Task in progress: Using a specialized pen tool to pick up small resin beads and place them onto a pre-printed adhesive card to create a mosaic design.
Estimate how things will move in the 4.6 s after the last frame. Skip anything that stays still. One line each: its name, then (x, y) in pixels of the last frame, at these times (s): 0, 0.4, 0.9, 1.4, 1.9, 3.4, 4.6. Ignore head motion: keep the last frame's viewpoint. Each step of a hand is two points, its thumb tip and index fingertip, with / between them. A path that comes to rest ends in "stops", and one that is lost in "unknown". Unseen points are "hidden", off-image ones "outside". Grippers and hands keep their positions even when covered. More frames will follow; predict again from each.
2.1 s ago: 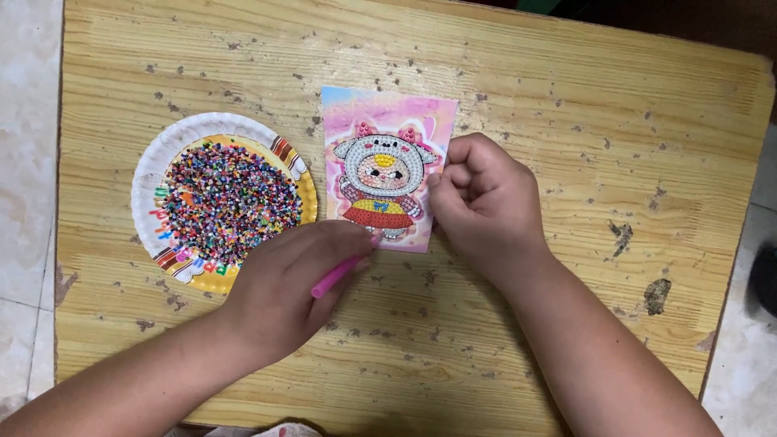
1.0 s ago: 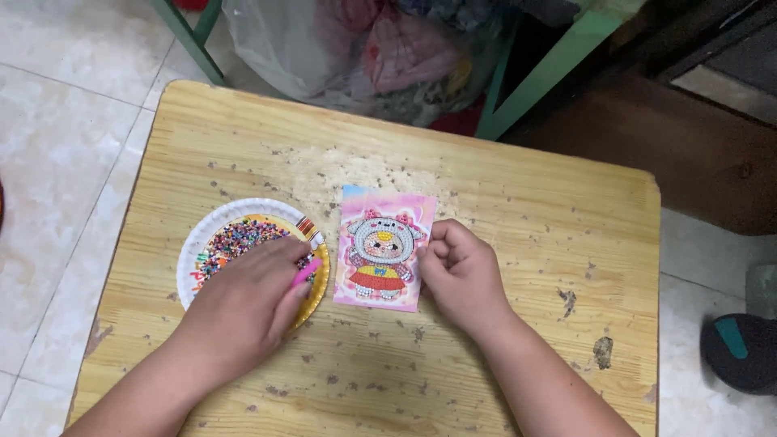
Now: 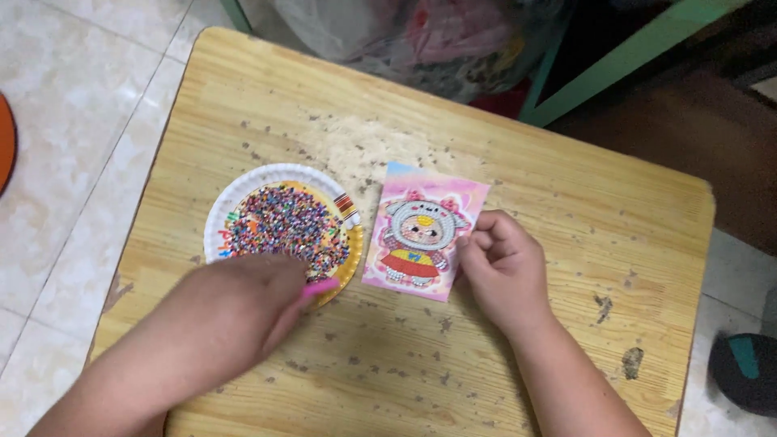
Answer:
pink applicator pen: (318, 288) (282, 231) (338, 293) (320, 314) (314, 326) (286, 245) (391, 315)
left hand: (319, 302)/(291, 303) (292, 247)/(289, 256) (339, 302)/(330, 286) (327, 320)/(305, 311) (320, 330)/(293, 324) (307, 252)/(306, 251) (406, 312)/(418, 299)

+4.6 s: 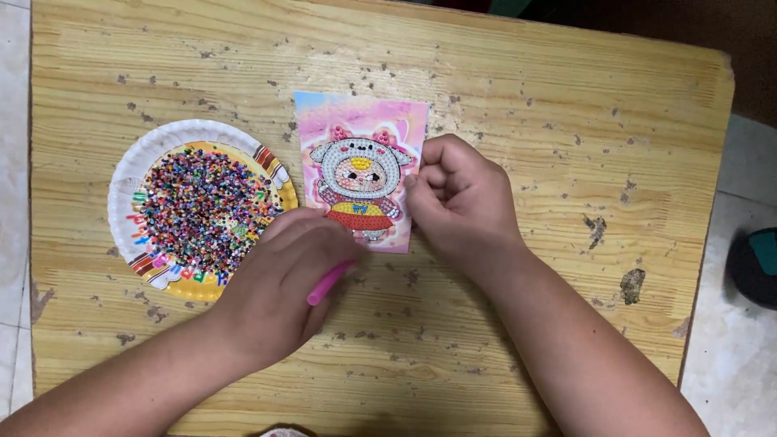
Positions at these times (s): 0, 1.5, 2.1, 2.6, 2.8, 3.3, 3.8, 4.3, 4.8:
pink applicator pen: (330, 280) (247, 195) (250, 215) (194, 197) (94, 194) (148, 184) (196, 178) (185, 167) (198, 174)
pink cartoon mosaic card: (359, 175) (360, 180) (360, 182) (367, 181) (374, 180) (378, 180) (380, 178) stops
left hand: (348, 275)/(363, 256) (232, 215)/(246, 204) (233, 222)/(244, 220) (179, 202)/(211, 191) (140, 162)/(171, 176) (191, 190)/(205, 193) (229, 207)/(236, 205) (214, 190)/(223, 204) (221, 206)/(208, 234)
right hand: (409, 177)/(411, 182) (409, 176)/(402, 179) (407, 178)/(400, 176) (415, 177)/(409, 172) (422, 177)/(420, 174) (427, 178)/(428, 178) (424, 178)/(429, 178) (428, 178)/(429, 174) (432, 178)/(433, 171)

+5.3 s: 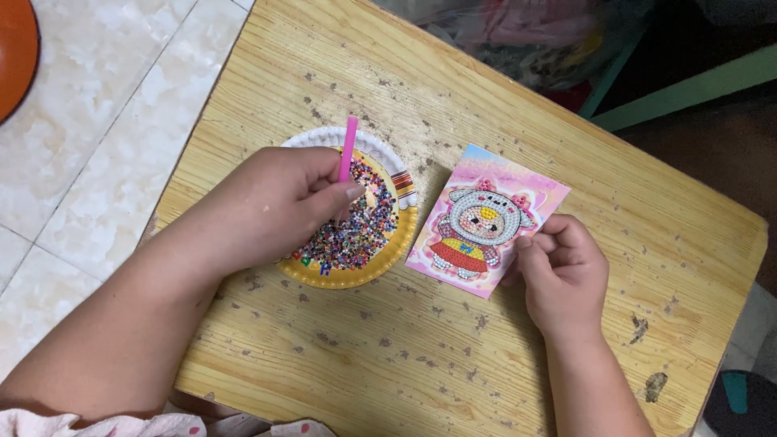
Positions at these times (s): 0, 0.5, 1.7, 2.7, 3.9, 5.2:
pink applicator pen: (347, 155) (355, 172) (420, 305) (424, 295) (347, 183) (435, 332)
left hand: (357, 191)/(327, 216) (372, 194)/(375, 192) (440, 296)/(461, 284) (450, 292)/(464, 276) (364, 207)/(363, 203) (450, 311)/(469, 298)
right hand: (524, 238)/(528, 233) (524, 239)/(528, 234) (511, 235)/(512, 229) (511, 235)/(509, 233) (514, 237)/(519, 238) (511, 236)/(512, 233)

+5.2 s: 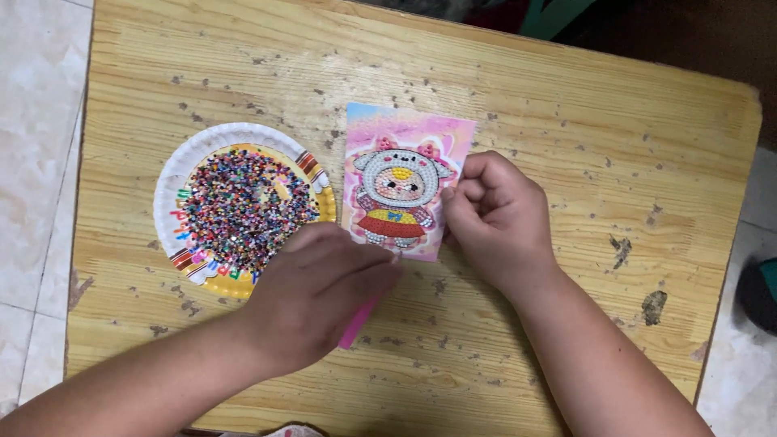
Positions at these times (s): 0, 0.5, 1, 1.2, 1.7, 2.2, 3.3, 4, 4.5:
pink applicator pen: (359, 318) (364, 307) (366, 301) (356, 300) (181, 146) (197, 150) (213, 157) (222, 166) (232, 169)
left hand: (372, 292)/(394, 272) (380, 275)/(400, 258) (387, 274)/(401, 255) (382, 276)/(393, 253) (221, 160)/(229, 153) (237, 168)/(240, 164) (255, 171)/(255, 163) (262, 182)/(265, 170) (267, 183)/(269, 175)
right hand: (446, 189)/(445, 186) (445, 190)/(442, 189) (445, 190)/(440, 185) (446, 190)/(441, 185) (452, 189)/(453, 187) (456, 191)/(460, 187) (455, 190)/(461, 188) (452, 189)/(454, 191) (451, 189)/(453, 188)

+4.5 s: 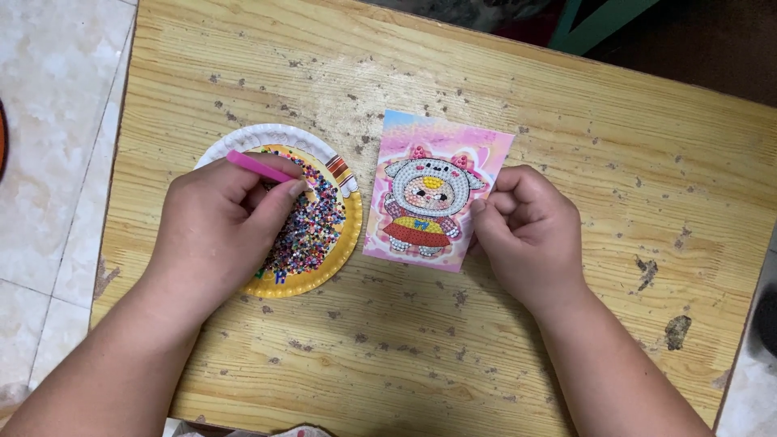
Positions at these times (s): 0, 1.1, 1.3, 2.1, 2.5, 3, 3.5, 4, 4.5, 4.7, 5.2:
pink applicator pen: (263, 170) (388, 300) (389, 299) (193, 138) (235, 148) (224, 150) (258, 176) (226, 151) (240, 155) (236, 154) (233, 154)
left hand: (297, 185)/(299, 177) (411, 284)/(428, 268) (414, 286)/(430, 268) (228, 150)/(252, 144) (261, 169)/(263, 179) (253, 159)/(260, 171) (274, 199)/(266, 219) (252, 156)/(260, 173) (264, 161)/(267, 168) stops

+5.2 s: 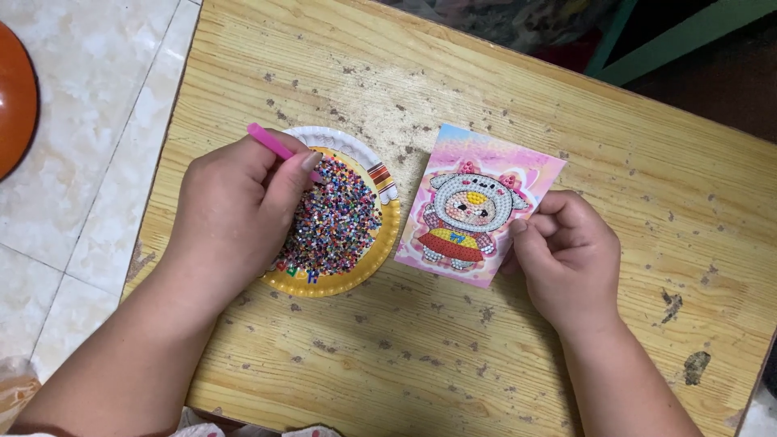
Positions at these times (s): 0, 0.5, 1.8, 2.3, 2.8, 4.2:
pink applicator pen: (283, 151) (286, 152) (424, 299) (427, 301) (240, 128) (270, 136)
left hand: (307, 160)/(308, 168) (311, 161)/(313, 166) (445, 297)/(458, 274) (445, 294)/(460, 276) (283, 148)/(293, 143) (290, 159)/(285, 173)
right hand: (518, 221)/(523, 215) (517, 221)/(524, 221) (506, 221)/(506, 215) (507, 221)/(506, 216) (515, 222)/(517, 215) (521, 222)/(527, 215)

